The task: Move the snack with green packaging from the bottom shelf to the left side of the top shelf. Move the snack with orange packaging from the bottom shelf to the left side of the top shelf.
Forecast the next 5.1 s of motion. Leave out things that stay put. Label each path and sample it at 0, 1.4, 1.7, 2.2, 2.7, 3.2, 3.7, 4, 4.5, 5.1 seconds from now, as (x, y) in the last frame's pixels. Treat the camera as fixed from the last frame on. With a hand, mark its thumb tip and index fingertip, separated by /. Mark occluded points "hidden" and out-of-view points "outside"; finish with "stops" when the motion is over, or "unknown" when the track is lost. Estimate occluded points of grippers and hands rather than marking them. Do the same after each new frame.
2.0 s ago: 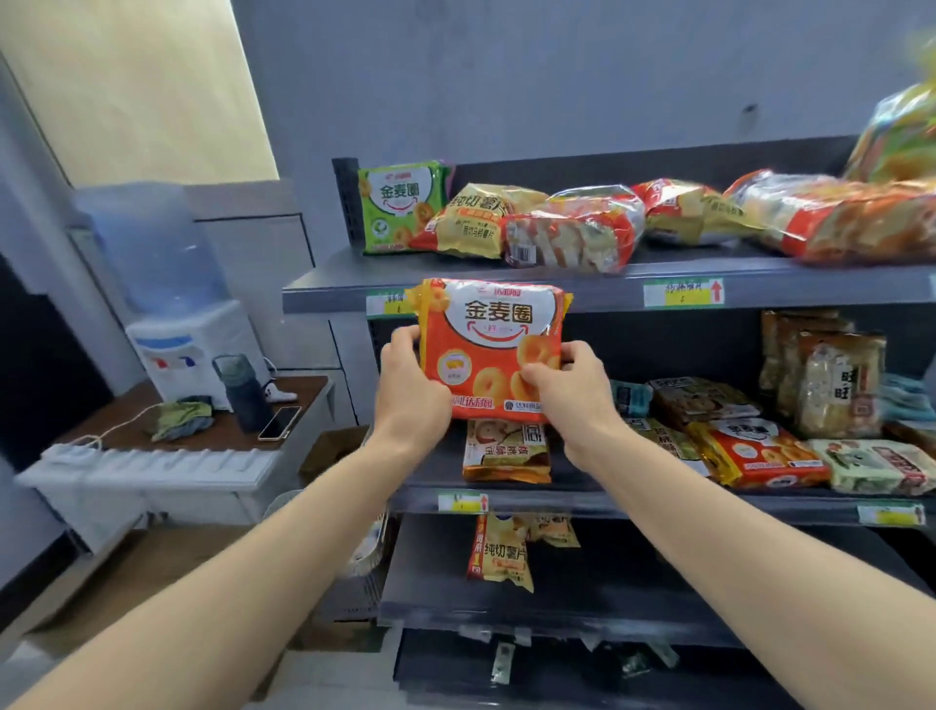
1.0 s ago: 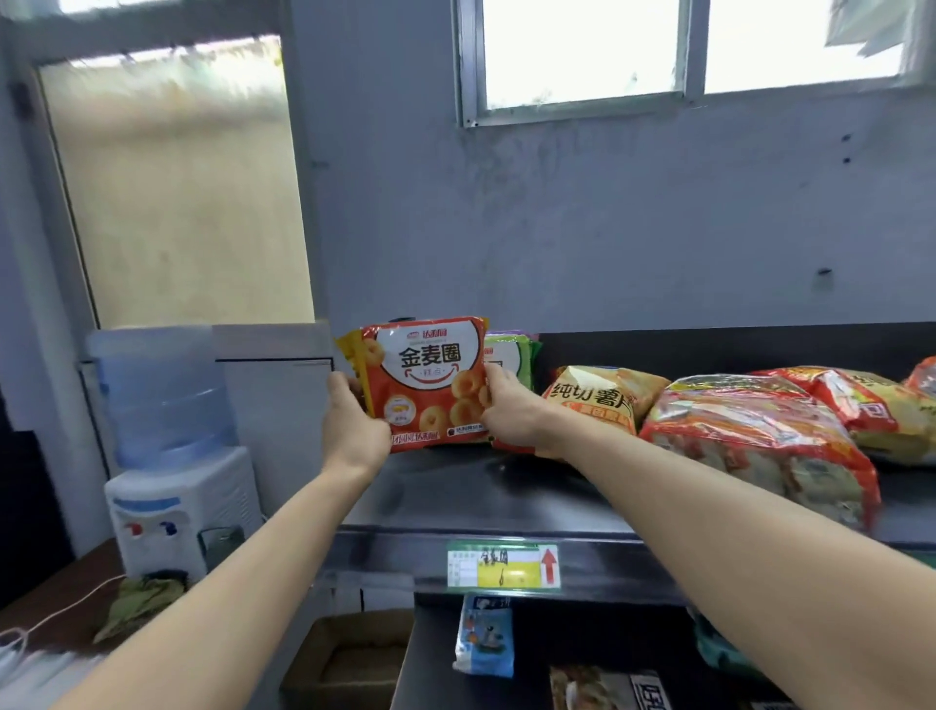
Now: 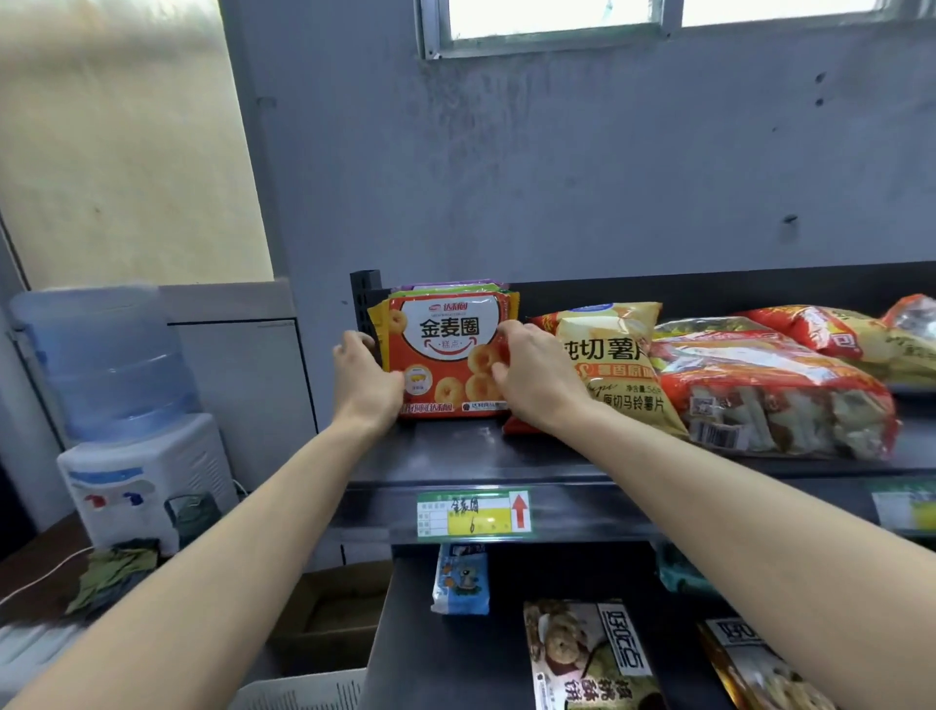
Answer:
orange wheat ring snack bag: (445, 354) (450, 299) stops
orange wheat ring snack bag: outside outside outside outside outside outside outside (638, 418) (435, 381) (442, 374)
left hand: (400, 366)/(374, 343) outside outside outside outside outside outside/(928, 615) (577, 427)/(534, 385) (394, 388)/(366, 364) (410, 392)/(364, 352)
right hand: (500, 352)/(496, 333) outside outside outside outside outside outside (739, 406)/(713, 361) (484, 388)/(483, 367) (535, 382)/(535, 344)

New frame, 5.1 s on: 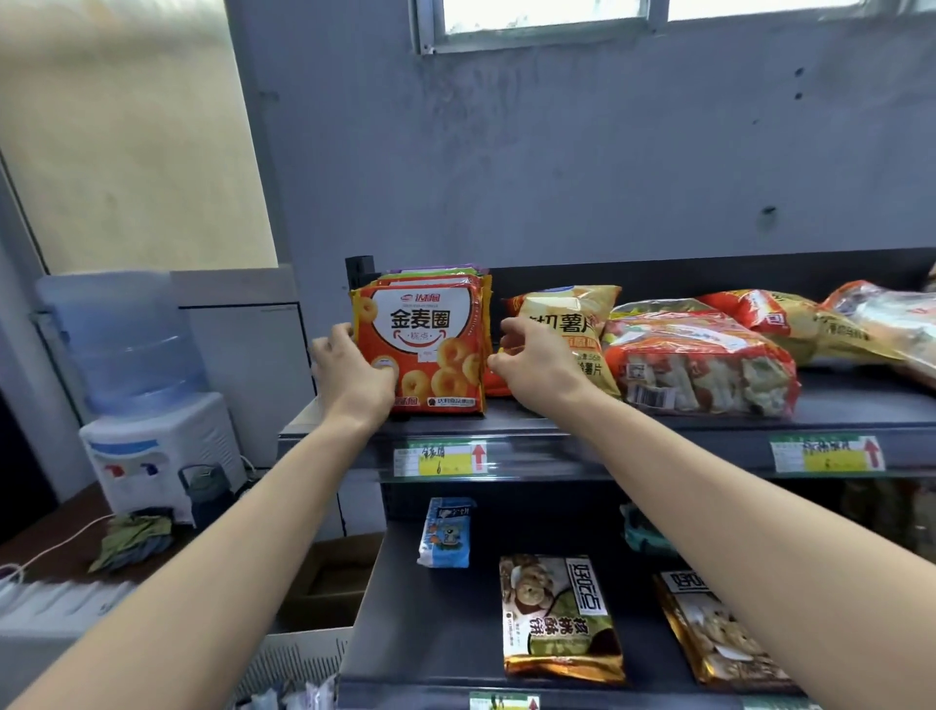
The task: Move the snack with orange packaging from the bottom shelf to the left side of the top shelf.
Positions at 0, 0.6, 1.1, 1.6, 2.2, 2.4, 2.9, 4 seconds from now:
yellow potato chip bag: (563, 334) (563, 334) (561, 336) (555, 330) (582, 280) (619, 277) (924, 393) outside
left hand: (390, 361)/(351, 327) (558, 351)/(540, 323) (557, 348)/(529, 346) (544, 350)/(521, 349) (542, 320)/(518, 294) (586, 330)/(574, 308) outside/(866, 434) outside
right hand: (492, 351)/(496, 321) (636, 340)/(626, 323) (571, 352)/(575, 347) (568, 359)/(563, 352) (596, 354)/(582, 333) (653, 348)/(637, 324) outside outside

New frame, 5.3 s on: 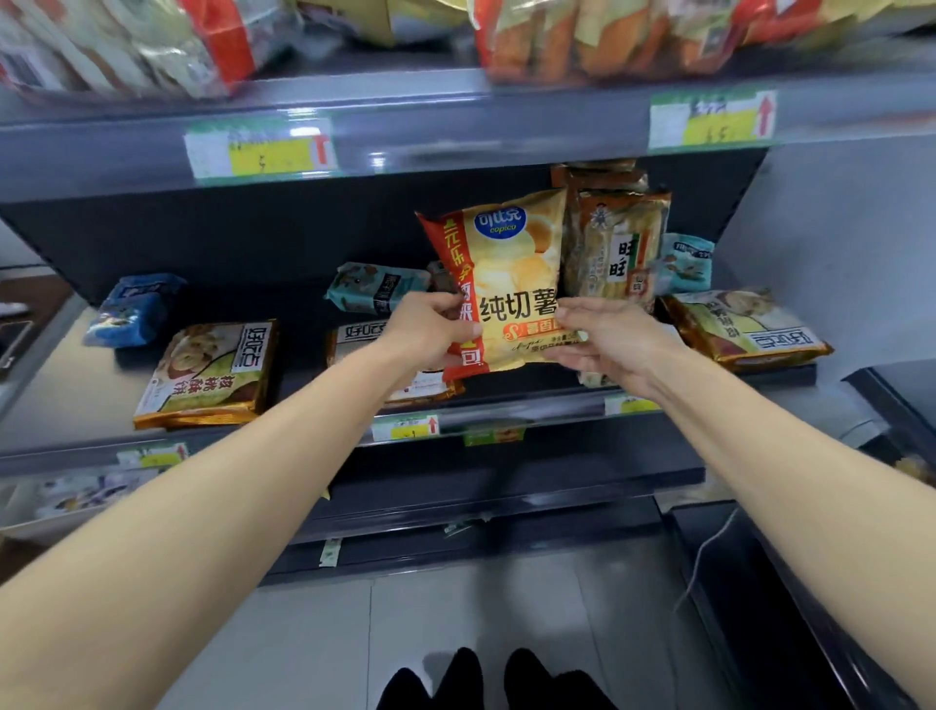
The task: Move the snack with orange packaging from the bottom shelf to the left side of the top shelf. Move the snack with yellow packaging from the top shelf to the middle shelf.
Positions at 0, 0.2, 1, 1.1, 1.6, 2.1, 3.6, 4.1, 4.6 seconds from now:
yellow potato chip bag: (502, 285) (569, 269) (634, 251) (618, 249) (489, 306) (370, 292) (139, 237) (173, 241) (151, 260)
left hand: (480, 329)/(467, 300) (542, 319)/(537, 293) (601, 297)/(587, 268) (587, 297)/(571, 269) (471, 365)/(448, 333) (363, 349)/(338, 310) (141, 287)/(144, 255) (161, 289)/(164, 258) (155, 305)/(163, 290)
right hand: (554, 312)/(546, 306) (624, 297)/(613, 291) (686, 286)/(674, 280) (669, 284)/(657, 276) (538, 322)/(528, 313) (427, 310)/(418, 301) (175, 279)/(184, 262) (195, 282)/(210, 276) (179, 301)/(186, 299)

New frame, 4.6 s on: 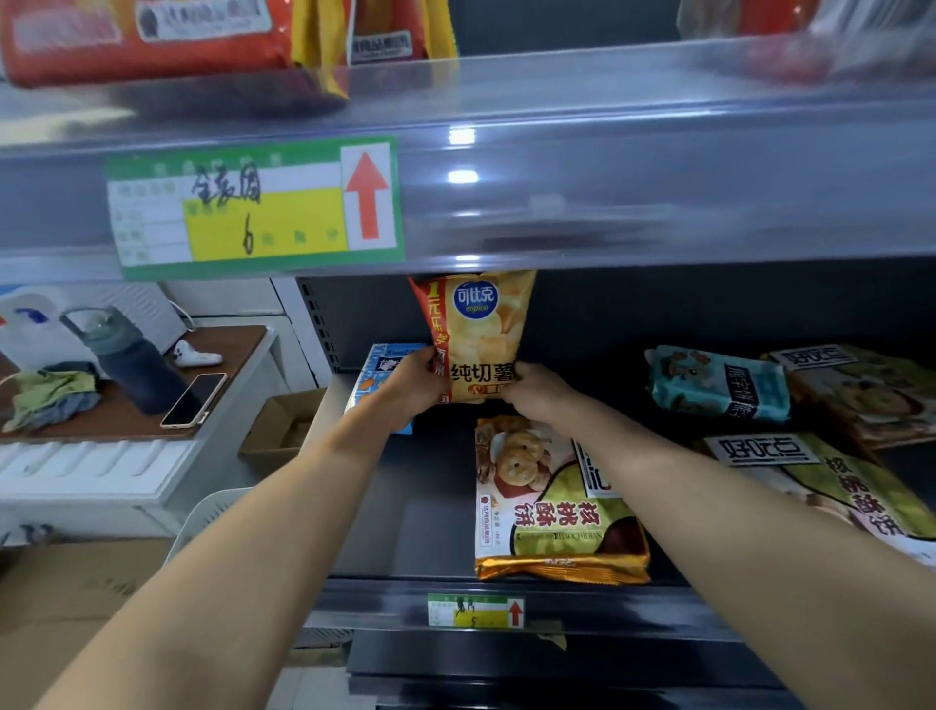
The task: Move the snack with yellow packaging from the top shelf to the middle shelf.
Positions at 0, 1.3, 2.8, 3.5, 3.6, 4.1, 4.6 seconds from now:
yellow potato chip bag: (475, 334) (479, 311) stops
yellow potato chip bag: hidden hidden outside hidden hidden hidden (568, 640)

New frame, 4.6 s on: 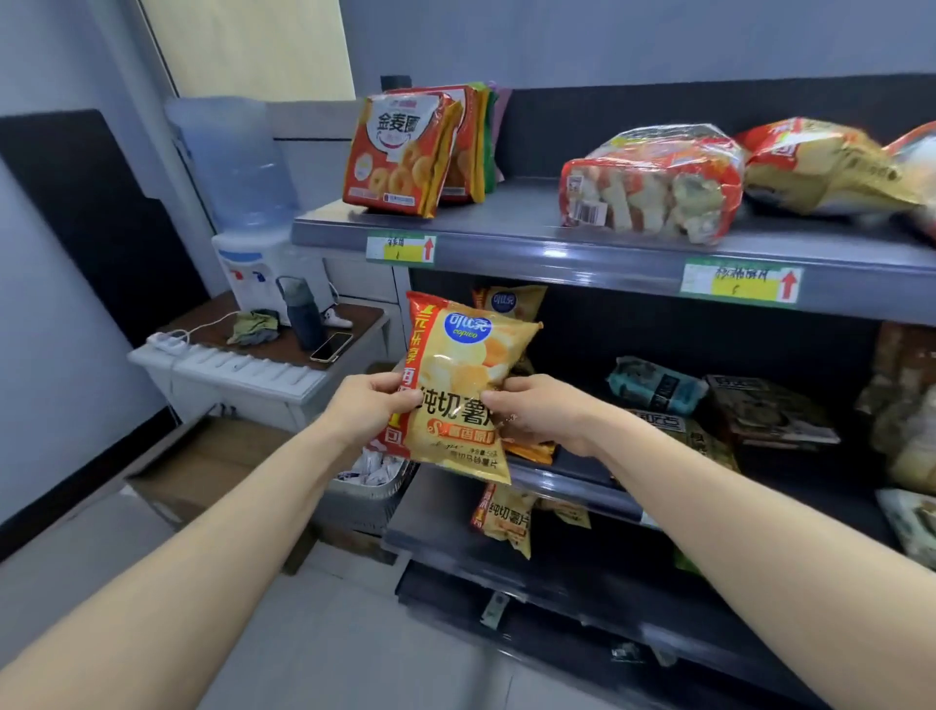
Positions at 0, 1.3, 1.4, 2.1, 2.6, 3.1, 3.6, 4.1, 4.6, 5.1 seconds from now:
yellow potato chip bag: (458, 386) (461, 341) (476, 343) (479, 343) (469, 370) (477, 362) (474, 334) (479, 352) (480, 356) (501, 348)
gold and white walnut cookie pack: (532, 447) (545, 415) (566, 414) (579, 413) stops
left hand: (420, 394)/(429, 386) (447, 363)/(452, 357) (462, 368)/(469, 361) (463, 368)/(471, 361) (453, 373)/(447, 364) (459, 378)/(463, 370) (457, 369)/(459, 355) (457, 382)/(456, 371) (461, 369)/(462, 358) (615, 368)/(630, 350)
right hand: (477, 394)/(474, 403) (484, 375)/(484, 361) (499, 377)/(502, 360) (492, 373)/(511, 355) (498, 381)/(521, 372) (491, 386)/(505, 374) (493, 374)/(497, 365) (492, 390)/(503, 379) (504, 381)/(512, 364) (636, 377)/(622, 356)

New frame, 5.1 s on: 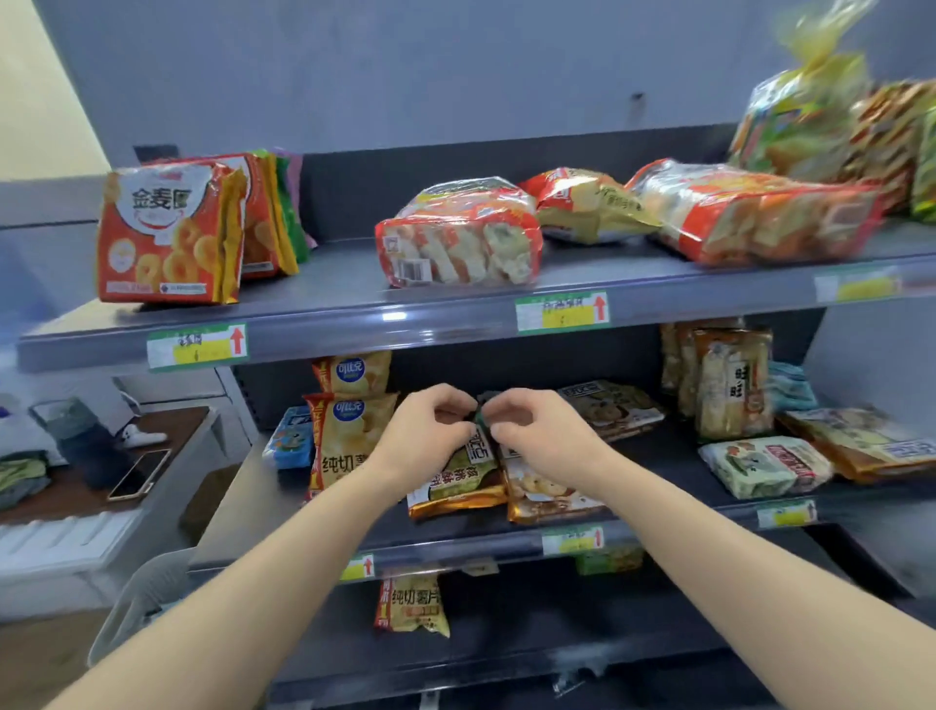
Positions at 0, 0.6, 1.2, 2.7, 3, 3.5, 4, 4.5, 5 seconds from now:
yellow potato chip bag: (588, 205) (588, 205) (581, 197) (416, 376) (346, 467) (322, 463) (326, 485) stops
left hand: (471, 423)/(479, 400) (669, 241)/(669, 225) (560, 196)/(558, 192) (391, 454)/(375, 420) (316, 539)/(298, 509) (288, 504)/(277, 493) (292, 520)/(281, 502) (291, 517)/(273, 501) (313, 469)/(307, 459)
right hand: (492, 426)/(474, 408) (713, 253)/(696, 238) (607, 192)/(605, 192) (482, 413)/(477, 368) (398, 509)/(395, 458) (334, 500)/(352, 455) (339, 515)/(351, 478) (345, 526)/(369, 485) (401, 501)/(415, 470)

